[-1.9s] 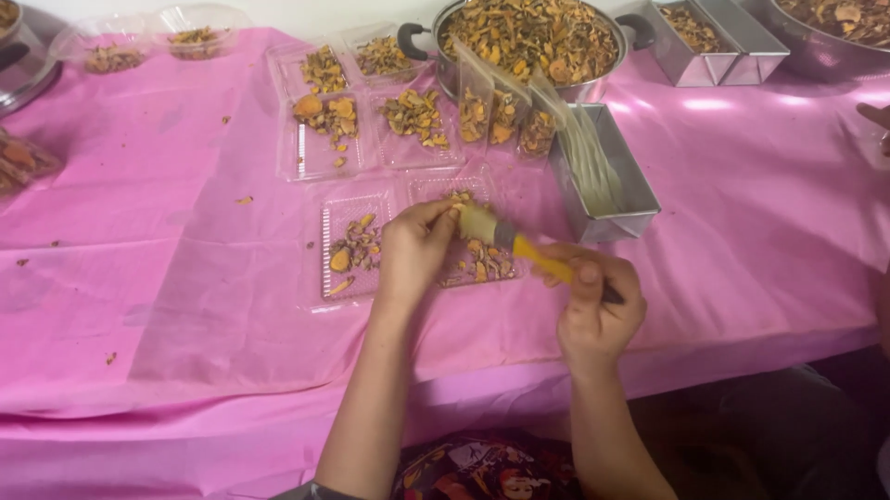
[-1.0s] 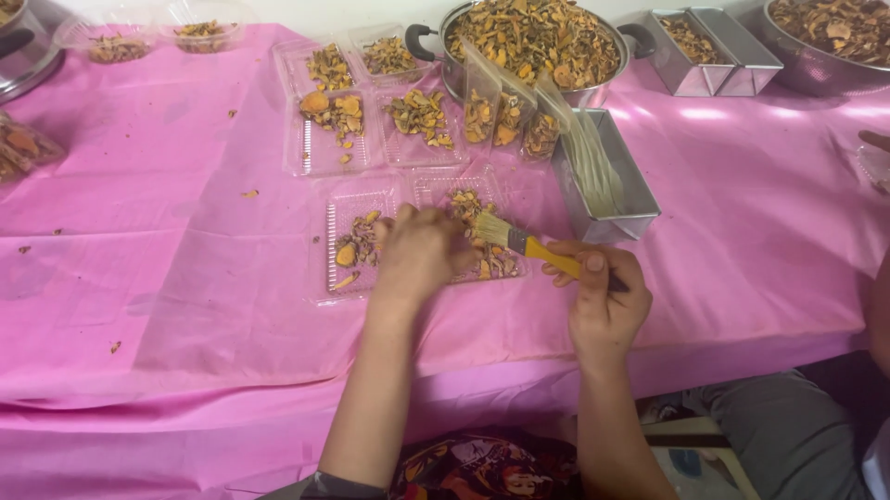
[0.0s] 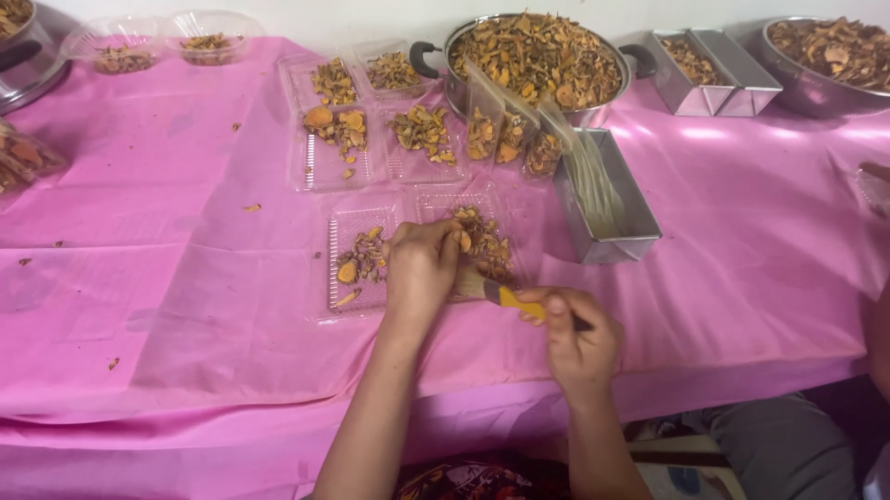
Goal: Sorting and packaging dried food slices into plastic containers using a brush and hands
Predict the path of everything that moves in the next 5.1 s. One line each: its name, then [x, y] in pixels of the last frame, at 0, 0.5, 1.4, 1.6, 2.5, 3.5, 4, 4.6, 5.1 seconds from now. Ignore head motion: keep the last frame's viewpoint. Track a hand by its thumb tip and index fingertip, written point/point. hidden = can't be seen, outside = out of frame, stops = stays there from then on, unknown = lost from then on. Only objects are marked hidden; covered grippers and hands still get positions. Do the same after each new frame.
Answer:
yellow-handled brush: [516, 299] [545, 289] [517, 272] [536, 261] [574, 277] [506, 244] [544, 259] [510, 269] [541, 274]
small dried orange slice: hidden hidden hidden hidden hidden hidden hidden [468, 208] [381, 195]
left hand: [457, 240]/[458, 232] [377, 229]/[371, 220] [462, 240]/[466, 226] [462, 236]/[464, 223] [482, 237]/[468, 221] [453, 210]/[458, 197] [441, 230]/[423, 206] [463, 225]/[472, 218] [385, 206]/[380, 199]
right hand: [553, 301]/[535, 306] [587, 296]/[567, 302] [584, 293]/[568, 296] [591, 294]/[574, 294] [639, 296]/[617, 295] [554, 265]/[542, 262] [590, 274]/[575, 273] [559, 279]/[547, 282] [596, 295]/[579, 293]

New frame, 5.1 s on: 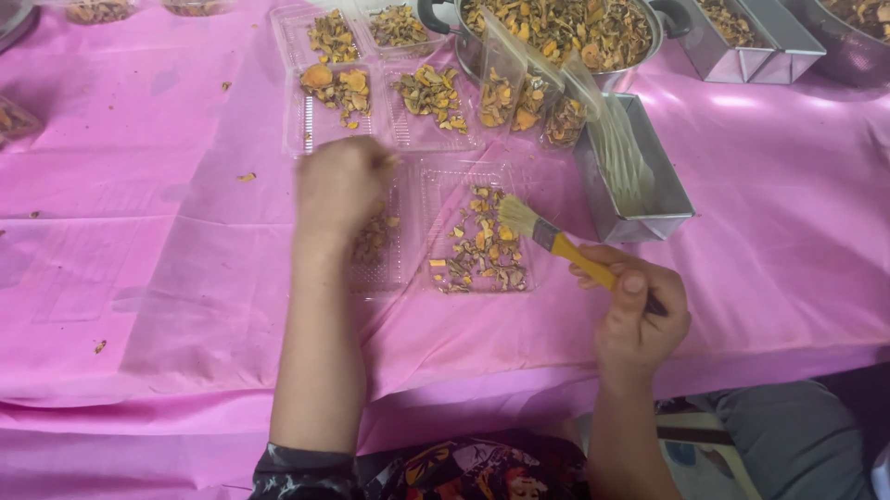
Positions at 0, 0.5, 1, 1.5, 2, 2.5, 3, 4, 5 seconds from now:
yellow-handled brush: [572, 251] [575, 251] [536, 264] [574, 253] [589, 258] [559, 247] [577, 243] [546, 246] [553, 249]
left hand: [394, 172]/[388, 164] [488, 246]/[489, 223] [477, 185]/[485, 183] [377, 197]/[372, 191] [502, 250]/[499, 239] [481, 196]/[491, 185] [374, 184]/[363, 177] [473, 186]/[485, 169] [394, 173]/[396, 174]
right hand: [635, 276]/[613, 272] [645, 277]/[622, 276] [592, 264]/[577, 270] [637, 280]/[615, 277] [656, 285]/[635, 284] [612, 286]/[592, 283] [643, 275]/[619, 271] [610, 260]/[580, 260] [603, 254]/[578, 257]

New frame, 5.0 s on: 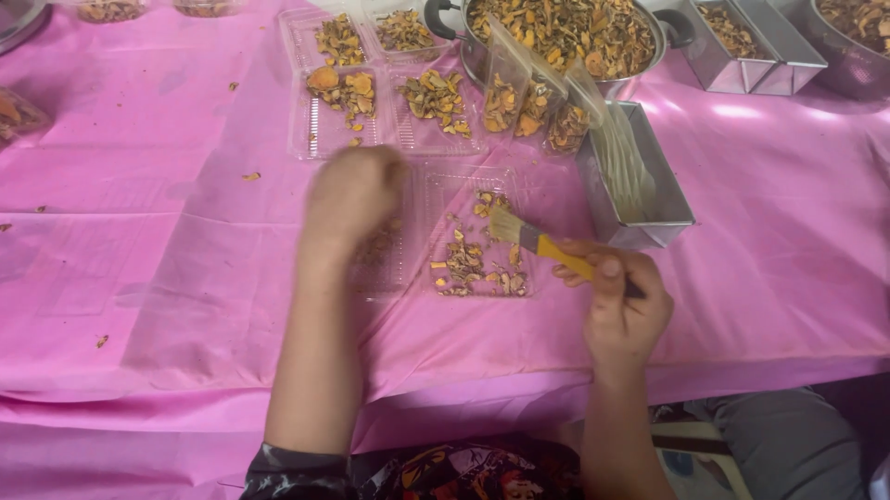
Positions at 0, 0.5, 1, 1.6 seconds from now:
left hand: [401, 175]/[404, 176] [469, 251]/[463, 244] [467, 201]/[475, 196] [473, 264]/[459, 230]
right hand: [609, 258]/[583, 261] [646, 265]/[618, 267] [620, 276]/[595, 275] [633, 276]/[614, 276]

